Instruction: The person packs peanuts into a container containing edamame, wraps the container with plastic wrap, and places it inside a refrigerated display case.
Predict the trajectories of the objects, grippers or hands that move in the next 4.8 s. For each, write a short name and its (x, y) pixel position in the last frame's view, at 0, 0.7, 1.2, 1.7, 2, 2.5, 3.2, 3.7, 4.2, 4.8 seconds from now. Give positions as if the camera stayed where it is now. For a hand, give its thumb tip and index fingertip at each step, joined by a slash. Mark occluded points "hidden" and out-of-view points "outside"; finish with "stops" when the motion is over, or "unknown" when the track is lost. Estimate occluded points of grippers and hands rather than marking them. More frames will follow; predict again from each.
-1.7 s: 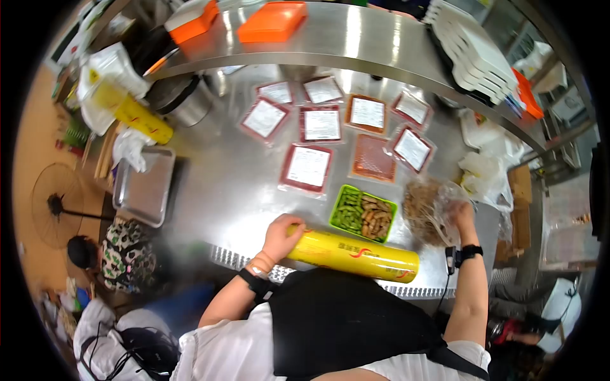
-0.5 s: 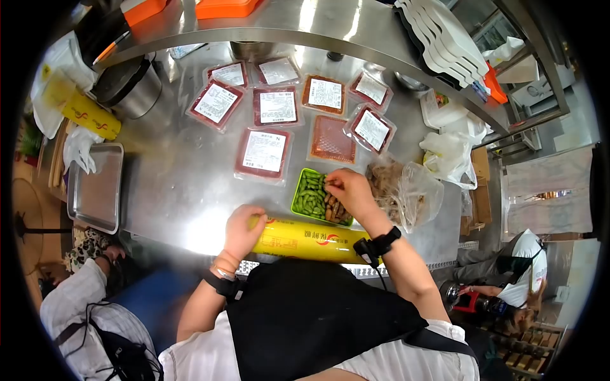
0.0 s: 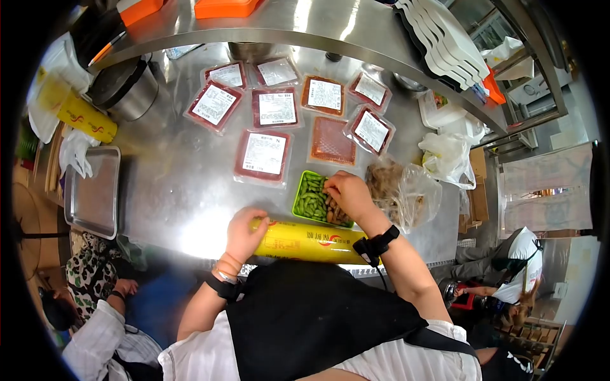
yellow plastic wrap roll: (310, 243) (313, 243) (318, 246) (318, 246) (318, 246) (318, 246) (331, 253) (332, 253) (333, 253) (324, 249)
left hand: (266, 220)/(263, 216) (268, 221)/(266, 216) (294, 220)/(295, 191) (314, 196)/(325, 182) (314, 198)/(326, 187) (268, 215)/(262, 198) (261, 238)/(259, 229) (263, 235)/(263, 228) (263, 234)/(263, 228) (281, 267)/(282, 252)
right hand: (331, 190)/(329, 187) (348, 188)/(349, 183) (361, 218)/(360, 204) (356, 205)/(351, 187) (350, 208)/(343, 191) (396, 245)/(400, 227) (390, 245)/(393, 234) (382, 248)/(381, 242) (382, 252)/(382, 248) (375, 258)/(372, 239)

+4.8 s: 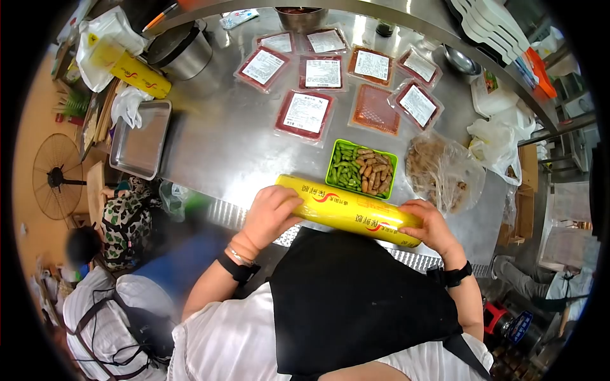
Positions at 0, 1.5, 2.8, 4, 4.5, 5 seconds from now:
yellow plastic wrap roll: (349, 211) (346, 211) (354, 220) (354, 217) (355, 219) (364, 214)
left hand: (298, 218)/(302, 200) (269, 222)/(268, 212) (305, 194)/(308, 176) (364, 219)/(370, 214) (339, 224)/(341, 220) (317, 207)/(319, 203)
right hand: (402, 233)/(403, 210) (392, 230)/(389, 205) (424, 232)/(415, 231) (417, 261)/(425, 252) (411, 261)/(416, 257) (422, 258)/(426, 256)

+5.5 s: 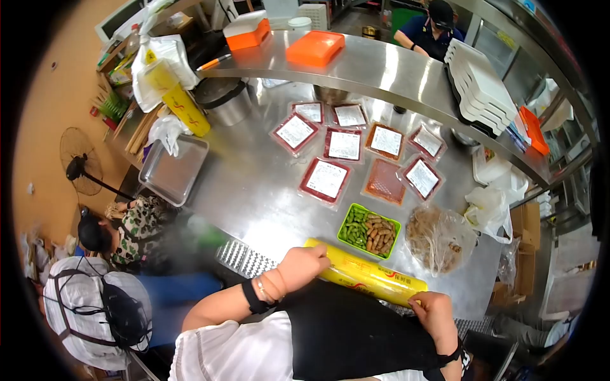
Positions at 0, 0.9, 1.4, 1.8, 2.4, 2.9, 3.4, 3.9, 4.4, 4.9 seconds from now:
green container of edamame and peanuts: (369, 231) (369, 231) (369, 231) (369, 231) (373, 230) (379, 225) (375, 255) (392, 280) (391, 286) (386, 284)
yellow plastic wrap roll: (366, 273) (426, 287) stops
left hand: (320, 268)/(321, 267) (355, 188)/(350, 181) (357, 188)/(351, 189) (359, 189)/(354, 189) (359, 202)/(358, 209) (360, 191)/(363, 203) (361, 226)/(367, 240) (407, 255)/(411, 254) (405, 262)/(410, 259) (397, 260)/(405, 254)
right hand: (413, 304)/(417, 301) (427, 218)/(432, 215) (408, 204)/(410, 207) (410, 208)/(410, 208) (402, 224)/(401, 224) (409, 209)/(398, 221) (433, 237)/(408, 243) (444, 264)/(423, 271) (442, 280)/(446, 276) (439, 279)/(426, 282)

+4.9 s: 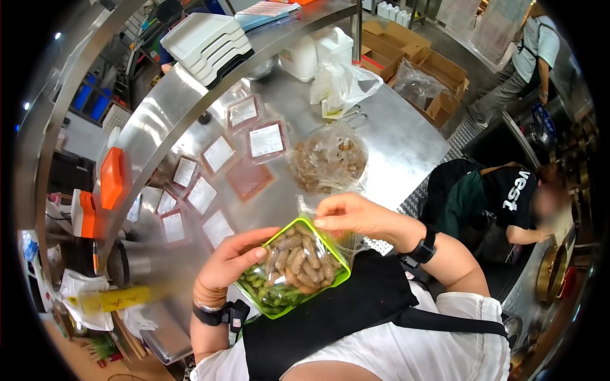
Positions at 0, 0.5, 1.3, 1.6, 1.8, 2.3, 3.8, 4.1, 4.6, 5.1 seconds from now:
green container of edamame and peanuts: (293, 268) (285, 263) (285, 267) (278, 264) (285, 258) (277, 260) (255, 214) (258, 212) (263, 222) (270, 237)
left hand: (266, 251)/(276, 232) (259, 247)/(269, 229) (261, 252)/(268, 220) (256, 250)/(279, 216) (268, 243)/(287, 211) (270, 225)/(283, 194) (213, 211)/(214, 206) (221, 216)/(222, 216) (210, 223)/(205, 212) (225, 231)/(223, 223)
right hand: (322, 212)/(322, 224) (320, 204)/(323, 209) (280, 218)/(278, 229) (268, 230)/(266, 240) (265, 235)/(264, 245) (261, 219)/(273, 213) (262, 181)/(267, 184) (265, 180)/(272, 183) (271, 186)/(278, 189) (274, 194)/(284, 197)

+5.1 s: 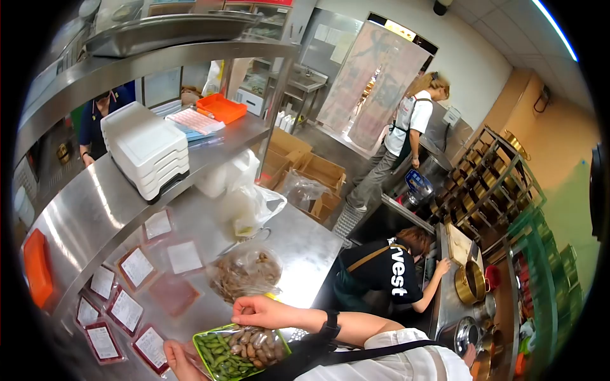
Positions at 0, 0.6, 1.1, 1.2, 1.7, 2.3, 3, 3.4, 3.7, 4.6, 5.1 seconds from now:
green container of edamame and peanuts: (242, 351) (252, 364) (244, 366) (243, 362) (251, 353) (246, 361) (203, 354) (189, 335) (185, 323) (191, 320) (152, 320)
metal scissors: (255, 236) (255, 236) (255, 236) (255, 236) (255, 236) (255, 236) (245, 246) (260, 245) (284, 248) (215, 355) (200, 322)
left hand: (193, 354)/(188, 348) (224, 343)/(227, 345) (221, 352)/(223, 348) (198, 347)/(196, 341) (206, 349)/(201, 329) (204, 359)/(212, 352) (168, 363)/(177, 349) (154, 343)/(163, 331) (148, 333)/(158, 321) (148, 325)/(164, 312) (114, 336)/(128, 315)
right hand: (234, 320)/(239, 321) (243, 338)/(245, 335) (239, 340)/(239, 335) (244, 335)/(244, 329) (248, 326)/(249, 320) (236, 330)/(235, 331) (250, 242)/(247, 239) (281, 245)/(272, 238) (290, 265)/(284, 251) (234, 348)/(212, 336) (213, 310)/(199, 309)

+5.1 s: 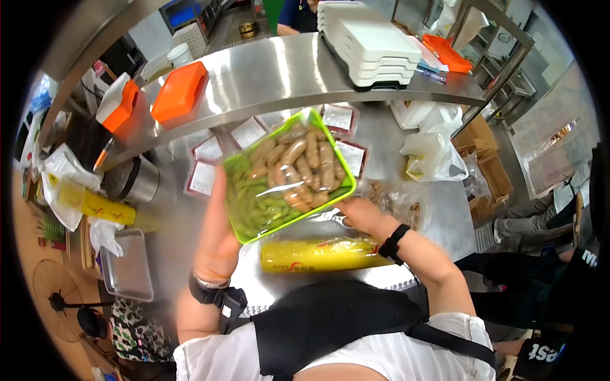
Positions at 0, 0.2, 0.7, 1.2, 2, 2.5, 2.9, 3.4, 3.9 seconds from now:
green container of edamame and peanuts: (287, 176) (279, 180) (262, 190) (257, 199) (290, 277) (305, 310) (306, 297) (318, 259) (334, 250)
metal scissors: (332, 218) (343, 228) (343, 228) (343, 228) (343, 228) (343, 228) (343, 228) (343, 228) hidden
left hand: (219, 164)/(260, 154) (216, 172)/(252, 163) (206, 188)/(238, 173) (203, 197)/(236, 182) (233, 244)/(255, 236) (255, 266)/(267, 253) (265, 249)/(278, 241) (280, 238)/(289, 230) (259, 249)/(288, 219)
right hand: (346, 218)/(334, 207) (338, 221)/(333, 196) (327, 218)/(326, 209) (351, 211)/(347, 209) (377, 259)/(384, 253) (340, 293)/(347, 282) (318, 220)/(314, 214) (348, 219)/(351, 215) (361, 221)/(352, 236)

